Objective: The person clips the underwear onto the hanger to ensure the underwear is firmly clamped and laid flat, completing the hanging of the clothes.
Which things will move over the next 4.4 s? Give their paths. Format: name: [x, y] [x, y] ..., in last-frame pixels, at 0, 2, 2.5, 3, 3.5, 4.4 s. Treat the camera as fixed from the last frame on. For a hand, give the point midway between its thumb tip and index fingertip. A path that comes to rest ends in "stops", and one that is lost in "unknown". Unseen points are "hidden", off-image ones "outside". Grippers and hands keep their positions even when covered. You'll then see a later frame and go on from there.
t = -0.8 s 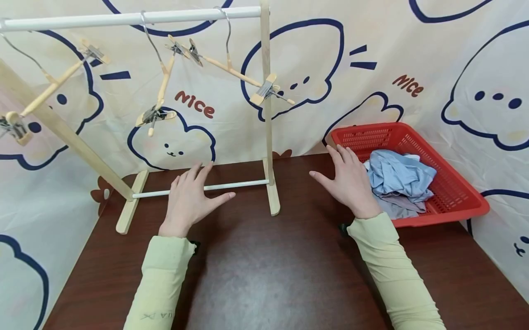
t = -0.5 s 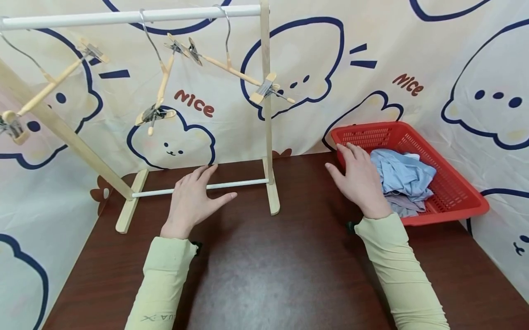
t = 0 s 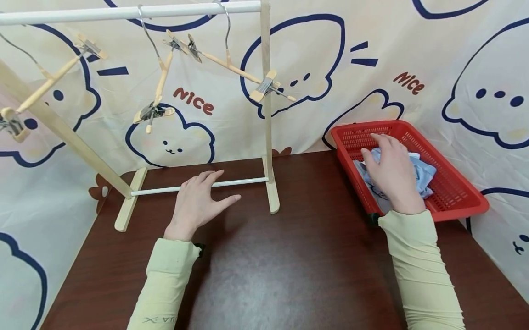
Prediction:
light blue underwear: [420, 173] [420, 173] [386, 172] [387, 172] [386, 168] [366, 166]
left hand: [226, 184] [240, 202] [241, 203] [242, 201] [245, 199] [258, 195]

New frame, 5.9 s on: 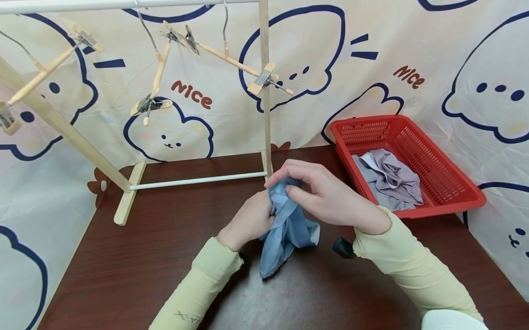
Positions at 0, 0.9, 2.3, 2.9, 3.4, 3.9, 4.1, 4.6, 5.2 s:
light blue underwear: [287, 227] [290, 217] [273, 217] [266, 216] [247, 217] [269, 232] stops
left hand: [272, 210] [269, 209] [206, 183] [192, 172] [224, 149] [269, 166] [254, 183] [235, 211] [227, 182]
right hand: [272, 185] [293, 177] [317, 206] [327, 219] [291, 260] [293, 258] [298, 246] [285, 192] [281, 189]

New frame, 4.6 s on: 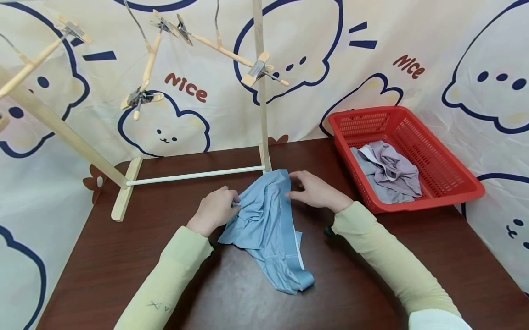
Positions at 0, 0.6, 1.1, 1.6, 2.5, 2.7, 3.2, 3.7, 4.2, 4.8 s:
light blue underwear: [266, 229] [264, 227] [264, 220] [269, 207] [257, 218] [260, 226] [270, 238] [271, 239] [270, 234] [270, 224]
left hand: [233, 206] [224, 177] [227, 175] [215, 157] [182, 171] unknown
right hand: [282, 186] [278, 184] [278, 177] [284, 164] [301, 179] [293, 165] [288, 167] [299, 174] [285, 216] [298, 239]

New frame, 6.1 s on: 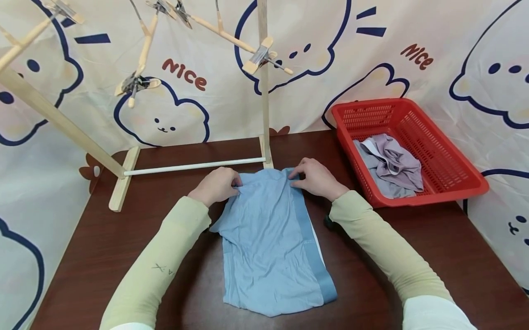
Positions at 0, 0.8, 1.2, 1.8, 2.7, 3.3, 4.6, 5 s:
left hand: [235, 190] [224, 171] [231, 173] [241, 219] [255, 233] [254, 220] [242, 198] [243, 199]
right hand: [285, 182] [293, 167] [289, 166] [282, 208] [280, 218] [276, 194] [266, 44] [245, 47]

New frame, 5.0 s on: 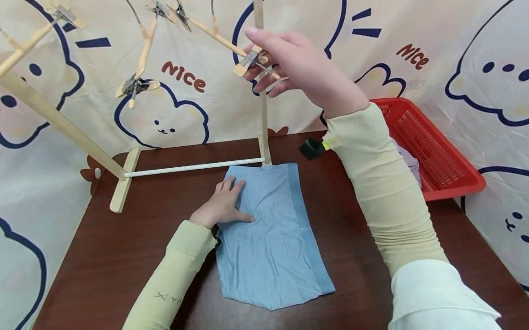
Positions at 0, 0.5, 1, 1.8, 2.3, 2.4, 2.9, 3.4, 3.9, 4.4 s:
wooden clip hanger: [217, 36] [217, 34] [218, 33] [228, 19] [239, 30] [240, 34] [252, 60] [262, 88] [276, 106] [282, 127]
right hand: [242, 49] [229, 66] [232, 65] [245, 54] [258, 66] [260, 70] [272, 95] [284, 122] [293, 140] [297, 159]

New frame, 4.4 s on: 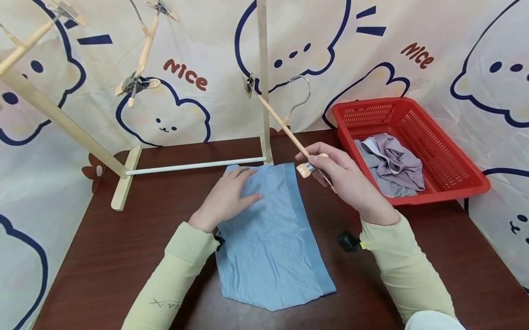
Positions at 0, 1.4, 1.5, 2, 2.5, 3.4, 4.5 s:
wooden clip hanger: [284, 126] [287, 193] [289, 195] [299, 204] [305, 205] [310, 208] [311, 208]
left hand: [254, 182] [246, 205] stops
right hand: [300, 159] [302, 226] [303, 229] [307, 239] [307, 238] [311, 216] [303, 159]

